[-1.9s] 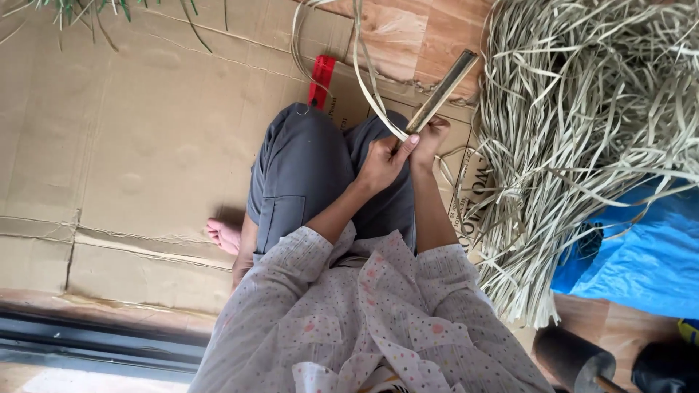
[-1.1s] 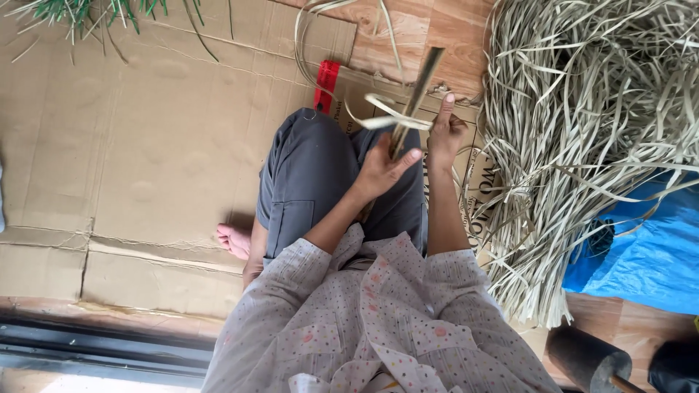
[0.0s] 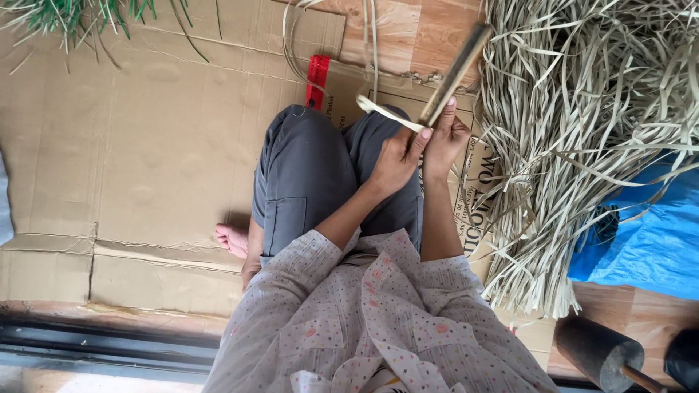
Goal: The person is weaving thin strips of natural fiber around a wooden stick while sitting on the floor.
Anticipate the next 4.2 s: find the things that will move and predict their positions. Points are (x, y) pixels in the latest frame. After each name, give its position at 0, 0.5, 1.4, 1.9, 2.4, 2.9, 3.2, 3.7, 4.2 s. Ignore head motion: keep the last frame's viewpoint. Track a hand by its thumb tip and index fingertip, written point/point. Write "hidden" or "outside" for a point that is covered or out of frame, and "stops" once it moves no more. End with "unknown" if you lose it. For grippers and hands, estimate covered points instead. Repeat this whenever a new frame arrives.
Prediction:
flat bamboo stick: (439, 100) (436, 105) (451, 115) (440, 111) (445, 115) (463, 138) (458, 136) (442, 129) (431, 112)
long pale fiber strip: (400, 120) (399, 130) (405, 126) (402, 129) (399, 138) (421, 147) (409, 148) (393, 149) (390, 138)
left hand: (430, 130)/(421, 149) (417, 136)/(410, 166) (433, 140)/(422, 164) (421, 140)/(417, 173) (434, 145)/(419, 169) (439, 164)/(423, 188) (432, 164)/(421, 192) (413, 157)/(404, 191) (416, 141)/(396, 172)
right hand: (454, 97)/(430, 131) (432, 114)/(425, 140) (453, 113)/(439, 147) (452, 111)/(440, 149) (447, 119)/(434, 152) (471, 111)/(456, 143) (473, 116)/(459, 140) (483, 127)/(469, 149) (484, 129)/(474, 137)

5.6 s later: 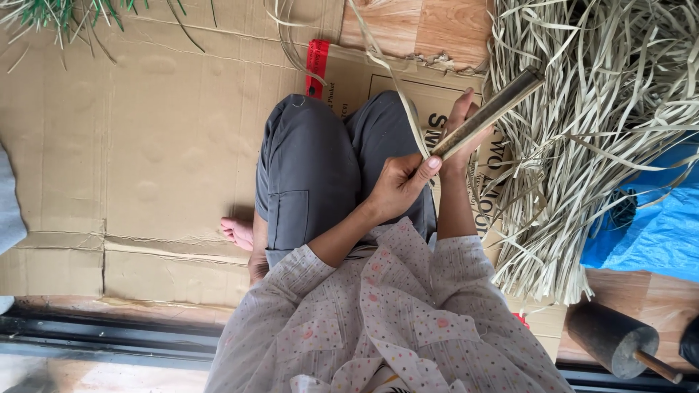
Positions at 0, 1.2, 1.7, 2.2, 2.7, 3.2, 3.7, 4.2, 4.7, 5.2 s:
flat bamboo stick: (464, 133) (450, 112) (475, 146) (444, 131) (389, 105) (423, 104) (422, 110) (422, 117) (404, 101) (439, 116)
long pale fiber strip: (421, 142) (413, 126) (413, 166) (434, 156) (374, 120) (366, 128) (374, 139) (377, 148) (381, 131) (387, 138)
left hand: (433, 156)/(421, 184) (431, 139)/(419, 166) (442, 170)/(424, 196) (417, 157)/(394, 195) (395, 134)/(378, 119) (414, 130)/(415, 145) (408, 139)/(413, 150) (407, 149)/(413, 166) (417, 148)/(400, 138) (423, 141)/(414, 165)
right hand: (471, 96)/(464, 101) (449, 113)/(429, 137) (484, 104)/(470, 130) (498, 103)/(481, 127) (455, 91)/(438, 125) (431, 98)/(419, 131) (424, 100)/(417, 128) (455, 87)/(443, 123) (465, 92)/(447, 129) (438, 102)/(424, 137)

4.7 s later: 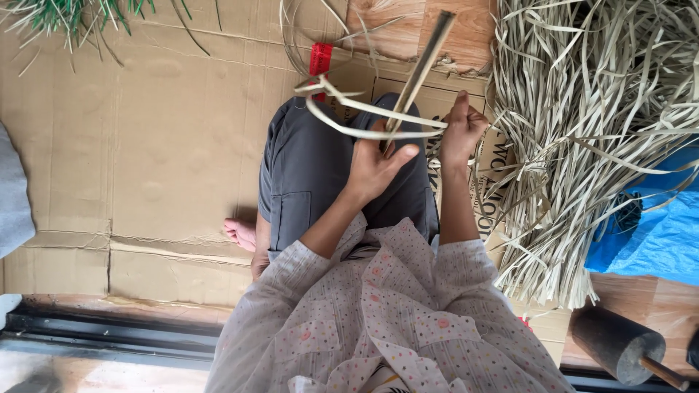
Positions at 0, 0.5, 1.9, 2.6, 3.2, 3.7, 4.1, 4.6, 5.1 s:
flat bamboo stick: (404, 103) (439, 116) (326, 98) (325, 63) (355, 130) (357, 136) (357, 129) (363, 128) (356, 132)
long pale fiber strip: (382, 133) (388, 139) (395, 136) (381, 122) (345, 128) (346, 128) (341, 141) (337, 152) (337, 150)
left hand: (417, 148)/(400, 139) (423, 142)/(415, 166) (312, 110)/(313, 156) (313, 92)/(308, 129) (355, 150)/(340, 166) (360, 155)/(340, 165) (349, 150)/(340, 188) (367, 161)/(361, 171) (353, 160)/(351, 191)
right hand: (465, 93)/(448, 130) (438, 103)/(424, 138) (492, 122)/(481, 142) (474, 130)/(476, 136) (371, 125)/(367, 139) (364, 127)/(371, 152) (373, 114)/(376, 148) (376, 115)/(374, 154) (372, 125)/(376, 156)

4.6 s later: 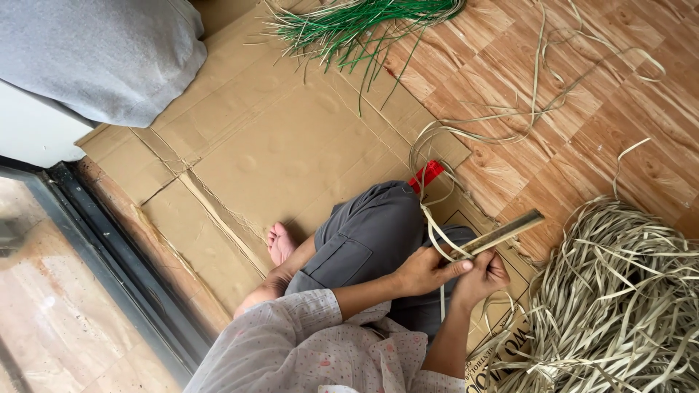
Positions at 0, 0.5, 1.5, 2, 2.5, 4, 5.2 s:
flat bamboo stick: (482, 242) (481, 241) (494, 248) (494, 246) (480, 235) (432, 184) (466, 214)
long pale fiber strip: (446, 242) (448, 241) (494, 272) (507, 282) (510, 269) (505, 258) (433, 207)
left hand: (471, 266)/(452, 268) (465, 258)/(441, 277) (477, 255)/(457, 285) (481, 250)/(461, 276) (472, 235)/(451, 265) (417, 180)/(403, 212) (450, 231)/(419, 243)
right hand: (491, 241)/(471, 264) (480, 244)/(468, 267) (551, 272)/(529, 297) (583, 298)/(556, 318) (593, 291)/(562, 312) (633, 330)/(610, 338) (440, 232)/(437, 234)

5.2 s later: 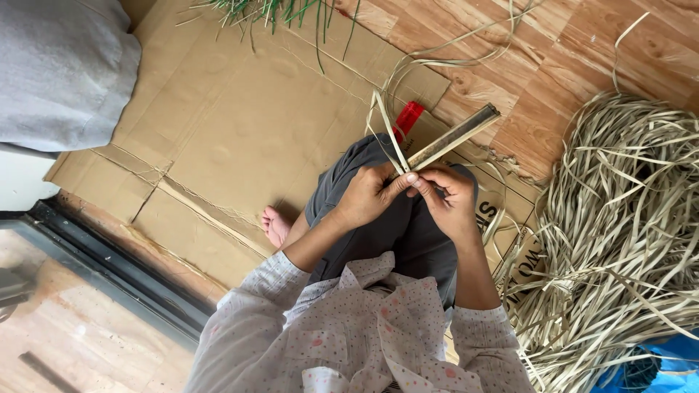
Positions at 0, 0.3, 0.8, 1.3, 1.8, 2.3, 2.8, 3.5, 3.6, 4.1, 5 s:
flat bamboo stick: (431, 152) (433, 158) (434, 169) (436, 179) (396, 143) (286, 97) (431, 191) (429, 188) (427, 190) (423, 196) (410, 206)
long pale fiber strip: (398, 153) (397, 158) (402, 170) (429, 196) (451, 168) (529, 159) (494, 176) (401, 183) (399, 184) (396, 196) (383, 214)
left hand: (417, 174)/(392, 194) (419, 178)/(399, 199) (421, 187)/(394, 208) (420, 182)/(404, 215) (386, 138)/(382, 176) (272, 103)/(288, 135) (427, 203)/(408, 213) (417, 204)/(408, 221) (414, 207)/(403, 223) (411, 218)/(413, 232) (401, 232)/(400, 238)
right hand: (413, 177)/(410, 180) (412, 183)/(410, 189) (416, 189)/(413, 197) (441, 193)/(437, 201) (514, 183)/(509, 189) (593, 219)/(590, 218) (500, 188)/(489, 191) (414, 213)/(408, 224) (413, 218)/(408, 220) (410, 225)/(407, 226) (403, 236)/(399, 233)

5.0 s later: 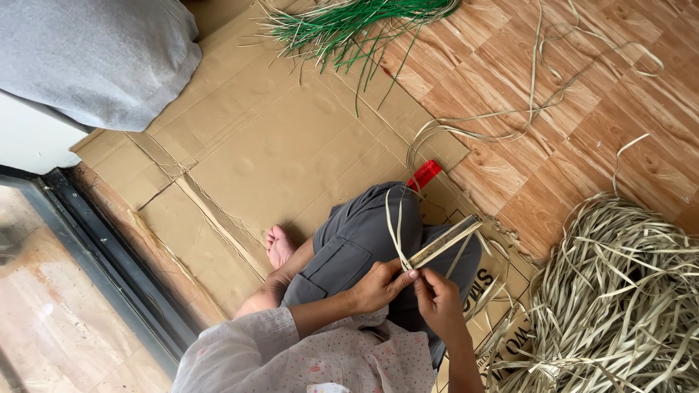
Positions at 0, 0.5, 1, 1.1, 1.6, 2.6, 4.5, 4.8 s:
flat bamboo stick: (428, 252) (444, 252) (424, 233) (408, 222) (335, 176) (332, 137) (450, 101) (490, 91)
long pale fiber strip: (401, 253) (415, 252) (464, 251) (461, 244) (549, 255) (410, 202) (447, 142) (471, 138)
left hand: (415, 274)/(411, 281) (427, 271)/(419, 287) (407, 233)/(398, 270) (395, 220)/(390, 258) (333, 188)/(331, 220) (339, 129)/(336, 151) (455, 125)/(456, 127) (488, 113)/(494, 99)
right hand: (416, 279)/(412, 275) (448, 267)/(443, 266) (523, 255)/(511, 256) (531, 257)/(520, 257) (563, 300)/(556, 294) (484, 294)/(476, 292) (438, 147)/(460, 148) (453, 153)/(451, 160)

